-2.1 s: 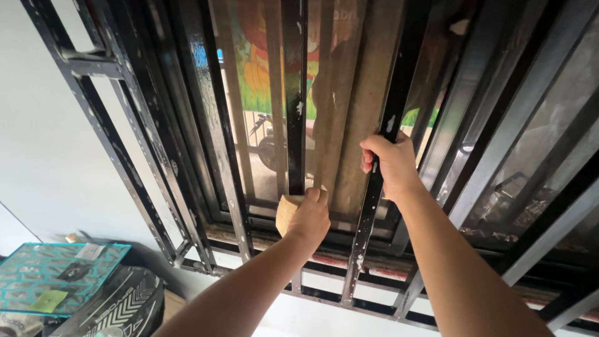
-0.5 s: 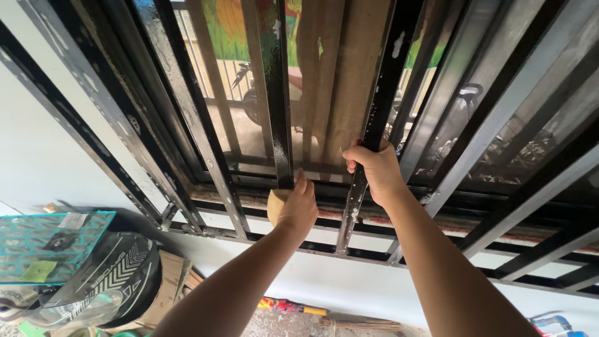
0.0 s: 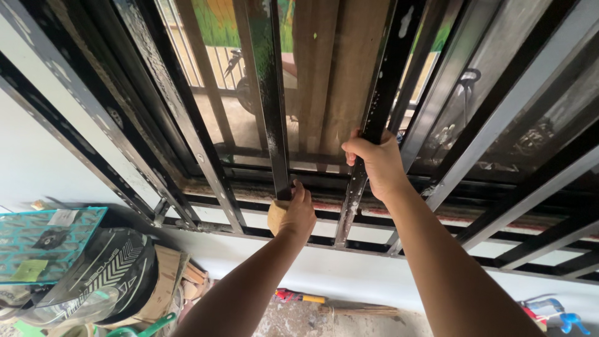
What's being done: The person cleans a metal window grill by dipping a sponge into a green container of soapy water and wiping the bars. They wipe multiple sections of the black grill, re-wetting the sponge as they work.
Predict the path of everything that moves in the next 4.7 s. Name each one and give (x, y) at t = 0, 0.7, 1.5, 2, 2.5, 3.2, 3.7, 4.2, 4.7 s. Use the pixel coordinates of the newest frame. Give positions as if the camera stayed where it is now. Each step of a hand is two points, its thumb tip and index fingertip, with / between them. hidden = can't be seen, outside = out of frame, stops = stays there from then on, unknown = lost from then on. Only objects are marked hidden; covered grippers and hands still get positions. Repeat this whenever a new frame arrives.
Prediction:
yellow sponge: (279, 216) (281, 238) (323, 198) (349, 78) outside outside (364, 41) outside outside
left hand: (296, 221)/(292, 207) (293, 246)/(296, 229) (314, 182)/(325, 178) (341, 57)/(350, 52) outside outside outside/(383, 12) outside outside
right hand: (345, 144)/(355, 146) (348, 149)/(359, 152) (345, 149)/(353, 149) outside outside outside outside outside outside

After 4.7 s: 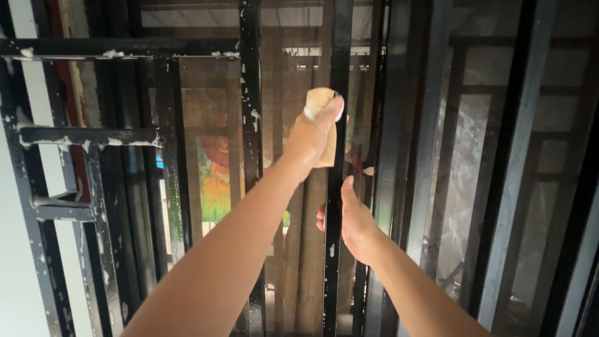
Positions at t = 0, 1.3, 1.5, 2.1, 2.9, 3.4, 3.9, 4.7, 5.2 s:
yellow sponge: (323, 126) (337, 77) (338, 94) (309, 133) (336, 199) (351, 79) (311, 151) (329, 41) (329, 95)
left hand: (337, 103)/(334, 116) (334, 101)/(337, 66) (331, 106)/(340, 93) (341, 171)/(335, 163) (335, 220)/(332, 206) (341, 92)/(346, 75) (339, 181)/(331, 162) (334, 73)/(350, 45) (331, 123)/(344, 103)
right hand: (351, 178)/(322, 210) (340, 135)/(313, 158) (332, 140)/(310, 163) (368, 137)/(340, 138) (365, 118)/(364, 110) (390, 120)/(411, 104) (395, 125)/(406, 110) (395, 131)/(406, 115) (392, 136)/(403, 119)

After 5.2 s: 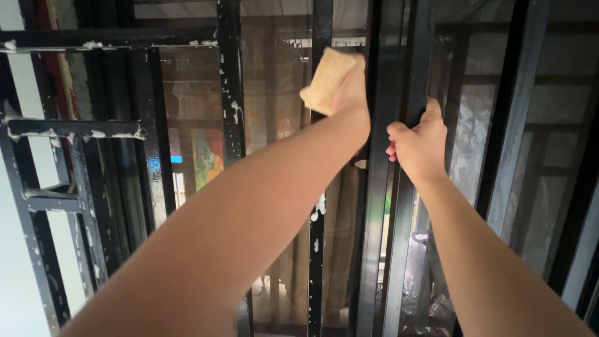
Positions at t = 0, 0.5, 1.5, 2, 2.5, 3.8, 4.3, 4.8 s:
yellow sponge: (328, 82) (319, 148) (337, 241) (339, 206) (328, 245) (314, 222) (328, 291) (330, 323)
left hand: (330, 112)/(345, 90) (315, 182)/(326, 163) (347, 248)/(345, 244) (339, 220)/(340, 201) (341, 270)/(341, 247) (331, 235)/(304, 201) (340, 315)/(344, 280) outside/(336, 316)
right hand: (395, 126)/(408, 107) (392, 140)/(408, 117) (391, 168)/(407, 158) (387, 211)/(392, 222) (386, 212)/(392, 223) (392, 214)/(401, 220) (388, 215)/(400, 217) (389, 216)/(397, 217)

